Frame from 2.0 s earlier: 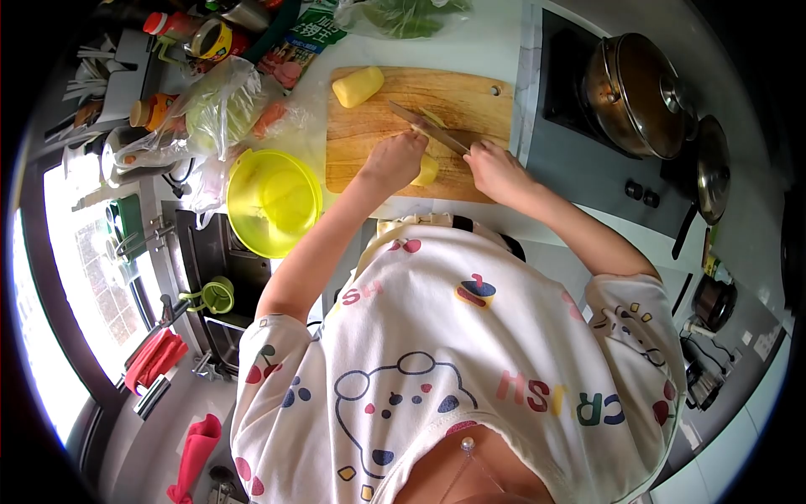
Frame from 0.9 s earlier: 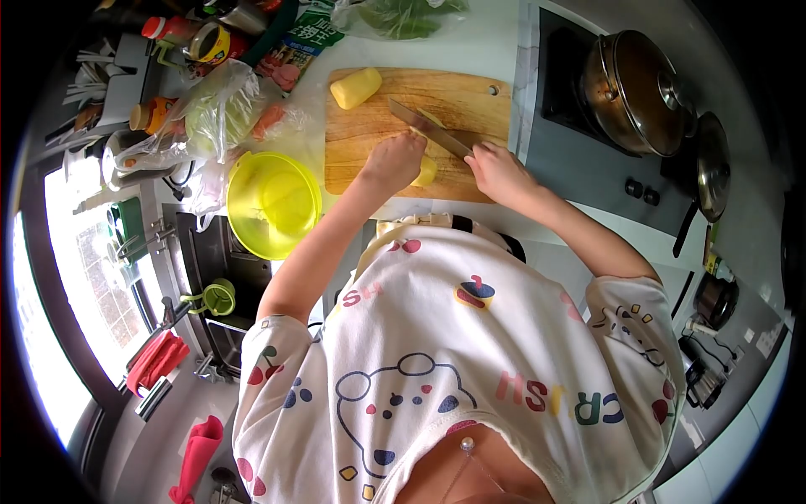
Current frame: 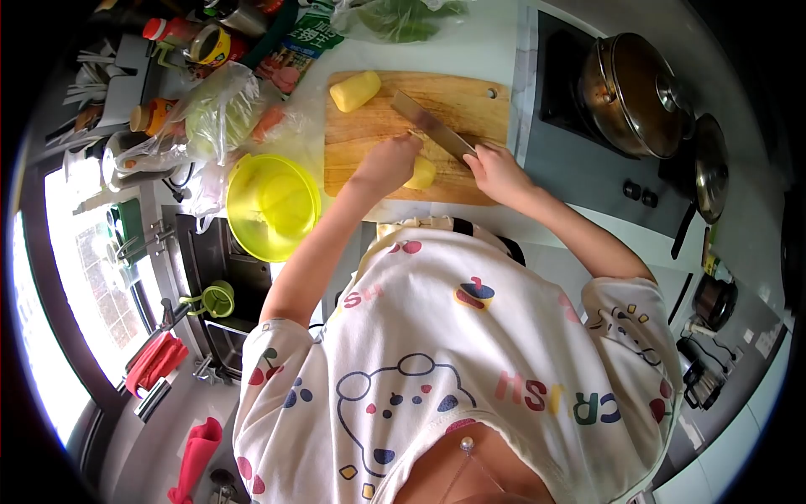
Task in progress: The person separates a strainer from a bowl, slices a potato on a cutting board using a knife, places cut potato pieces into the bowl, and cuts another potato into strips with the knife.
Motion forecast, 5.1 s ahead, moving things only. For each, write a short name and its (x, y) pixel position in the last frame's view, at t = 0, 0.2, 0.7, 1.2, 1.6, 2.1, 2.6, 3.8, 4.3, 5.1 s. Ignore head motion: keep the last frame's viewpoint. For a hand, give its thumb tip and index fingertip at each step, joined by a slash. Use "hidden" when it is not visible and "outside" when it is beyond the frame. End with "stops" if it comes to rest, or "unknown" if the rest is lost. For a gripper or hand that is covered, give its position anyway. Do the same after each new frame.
cleaver with wooden handle: (437, 130) (450, 137) (442, 133) (430, 133) (430, 135) (427, 134) (445, 125) (455, 125) (459, 122) (473, 122)
left hand: (409, 155)/(415, 149) (392, 139)/(398, 135) (393, 140)/(394, 136) (416, 153)/(414, 145) (417, 152)/(413, 146) (418, 152)/(413, 145) (417, 151)/(416, 141) (383, 87)/(446, 94) (380, 94)/(427, 100) (393, 97)/(416, 110)
right hand: (466, 158)/(478, 164) (477, 161)/(487, 165) (475, 164)/(484, 168) (465, 161)/(474, 167) (463, 163)/(472, 167) (461, 164)/(471, 165) (471, 155)/(488, 164) (478, 153)/(479, 162) (481, 148)/(481, 157) (489, 150)/(491, 156)

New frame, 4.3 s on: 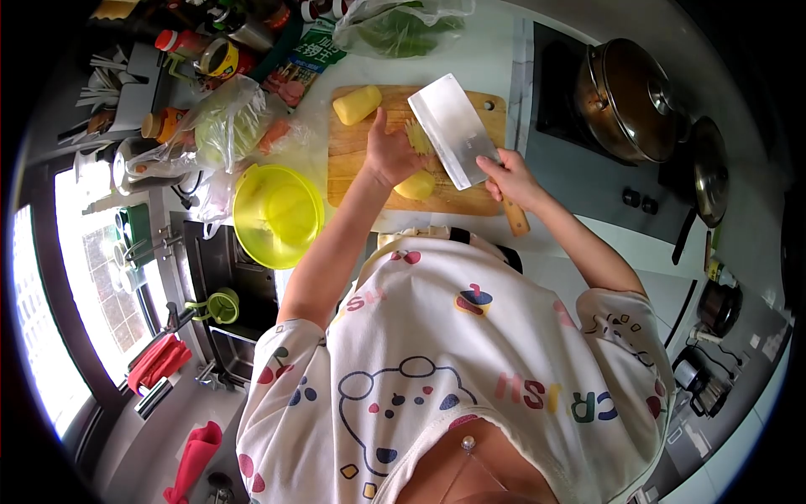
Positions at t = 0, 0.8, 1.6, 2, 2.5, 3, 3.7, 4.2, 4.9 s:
cleaver with wooden handle: (456, 134) (471, 134) (444, 133) (442, 134) (338, 144) (280, 210) (285, 203) (280, 205) (285, 197)
bunch of potato slices and strips: (419, 137) (419, 137) (424, 144) (426, 142) (315, 163) (260, 232) (253, 232) (253, 240) (253, 240)
left hand: (380, 107)/(426, 113) (392, 110)/(415, 123) (400, 112)/(412, 124) (396, 112)/(419, 123) (307, 159)/(309, 146) (275, 215)/(258, 212) (281, 226)/(265, 204) (276, 223)/(268, 204) (278, 223)/(264, 211)
right hand: (477, 158)/(478, 167) (486, 160)/(488, 166) (460, 159)/(464, 164) (459, 157)/(464, 164) (362, 169)/(376, 176) (301, 228)/(315, 231) (303, 218)/(316, 222) (300, 218)/(314, 220) (305, 210)/(319, 211)

